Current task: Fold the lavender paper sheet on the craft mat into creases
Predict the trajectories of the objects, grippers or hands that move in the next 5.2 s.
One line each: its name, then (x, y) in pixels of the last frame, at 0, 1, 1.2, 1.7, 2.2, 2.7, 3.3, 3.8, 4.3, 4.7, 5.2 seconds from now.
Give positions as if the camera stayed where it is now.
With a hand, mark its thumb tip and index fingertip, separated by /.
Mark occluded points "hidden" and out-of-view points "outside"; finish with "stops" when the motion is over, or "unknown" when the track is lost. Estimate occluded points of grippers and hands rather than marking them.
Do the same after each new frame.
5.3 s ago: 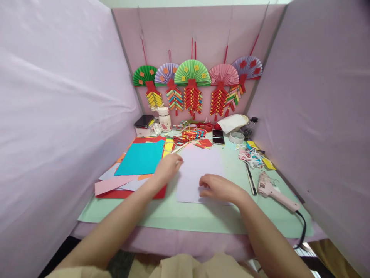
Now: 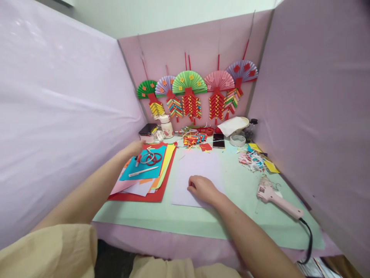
small red paper square: (205, 147) (205, 147) (205, 147) (205, 147) (205, 147) (207, 146) (208, 148) (206, 144) (177, 136) (177, 139) (177, 140)
left hand: (144, 150)/(146, 145) (189, 150)/(188, 150) (186, 150)/(187, 151) (188, 147)/(188, 148) (184, 124)/(183, 125) (205, 144)/(205, 145) (207, 150)/(205, 144) (206, 139)/(206, 140) (180, 132)/(179, 132) (179, 133)/(179, 130) (188, 159)/(191, 157)

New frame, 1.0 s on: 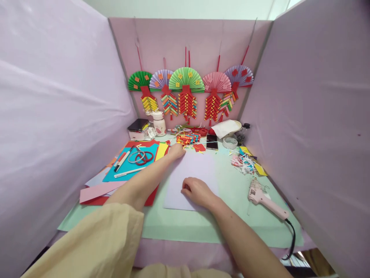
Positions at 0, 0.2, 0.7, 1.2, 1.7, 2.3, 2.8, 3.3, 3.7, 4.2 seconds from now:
small red paper square: (199, 148) (199, 148) (199, 148) (199, 148) (201, 147) (201, 149) (200, 146) (170, 135) (170, 138) (170, 140)
left hand: (183, 151)/(181, 151) (180, 150)/(180, 151) (182, 148)/(182, 148) (179, 123)/(178, 124) (199, 145)/(199, 146) (201, 152)/(199, 145) (200, 141)/(201, 141) (173, 131)/(173, 131) (172, 132)/(173, 129) (183, 161)/(186, 159)

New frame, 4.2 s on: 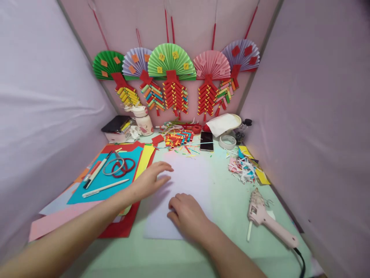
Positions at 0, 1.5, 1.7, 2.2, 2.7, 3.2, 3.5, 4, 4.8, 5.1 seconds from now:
thin pale paper strip: (201, 144) (192, 138) (192, 132) (166, 112) (172, 131) hidden hidden hidden hidden hidden
left hand: (169, 176)/(173, 171) (171, 228)/(177, 222) (171, 228)/(177, 222) (172, 227)/(177, 221) (173, 227)/(176, 221) (180, 238)/(182, 224) (179, 239)/(181, 226) (179, 240)/(181, 227) stops
right hand: (171, 213)/(171, 210) (199, 137)/(201, 138) (195, 126)/(196, 127) (176, 110)/(177, 110) (180, 135)/(179, 132) (183, 153)/(179, 153) (177, 154)/(172, 155) (173, 151)/(168, 148) (186, 161)/(183, 159) (190, 151)/(183, 150)

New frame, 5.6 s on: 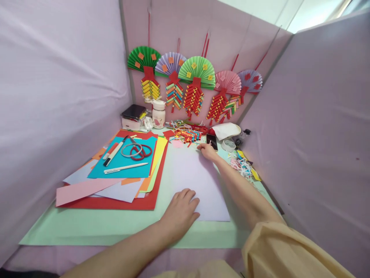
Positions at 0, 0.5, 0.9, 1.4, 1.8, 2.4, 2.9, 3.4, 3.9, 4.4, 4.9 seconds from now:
left hand: (197, 212)/(199, 205) (196, 212)/(200, 205) (197, 212)/(200, 205) (193, 220)/(194, 196) (190, 210)/(191, 208) (193, 209)/(191, 209) (188, 209)/(186, 212) (179, 207)/(178, 211) (182, 205)/(180, 211) (181, 202)/(179, 207) (181, 201)/(174, 205)
right hand: (204, 149)/(198, 148) (193, 148)/(197, 146) (209, 158)/(208, 162) (220, 225)/(216, 205) (221, 219)/(217, 209) (209, 215)/(206, 211) (203, 211)/(200, 214) (214, 212)/(210, 214) (223, 213)/(221, 215) (223, 206)/(224, 211) (223, 206)/(226, 211)

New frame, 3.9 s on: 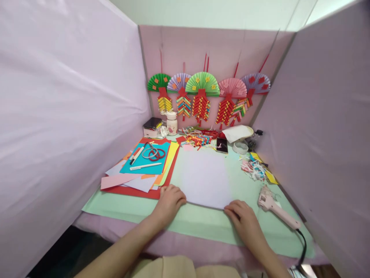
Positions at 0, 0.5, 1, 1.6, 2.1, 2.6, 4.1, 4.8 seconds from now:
left hand: (186, 197)/(185, 203) (186, 195)/(185, 200) (187, 194)/(181, 198) (185, 196)/(180, 197) (186, 196)/(180, 197) (185, 196)/(180, 197) (196, 212)/(202, 208) (198, 215)/(204, 204)
right hand: (226, 209)/(225, 211) (227, 203)/(229, 208) (227, 203)/(231, 209) (229, 203)/(233, 208) (229, 204)/(234, 209) (229, 204)/(234, 210) (221, 215)/(213, 211) (211, 215)/(205, 205)

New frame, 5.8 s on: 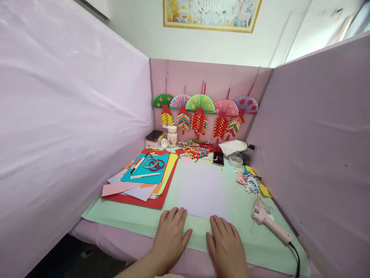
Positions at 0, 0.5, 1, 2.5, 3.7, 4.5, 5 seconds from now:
left hand: (190, 226)/(188, 211) (189, 226)/(189, 211) (190, 226)/(187, 210) (186, 227)/(179, 211) (195, 226)/(198, 223) (176, 222)/(181, 213) (175, 222)/(178, 211)
right hand: (211, 231)/(209, 218) (213, 232)/(213, 218) (217, 234)/(218, 219) (221, 237)/(221, 220) (203, 230)/(200, 217) (225, 235)/(222, 221) (225, 235)/(225, 220)

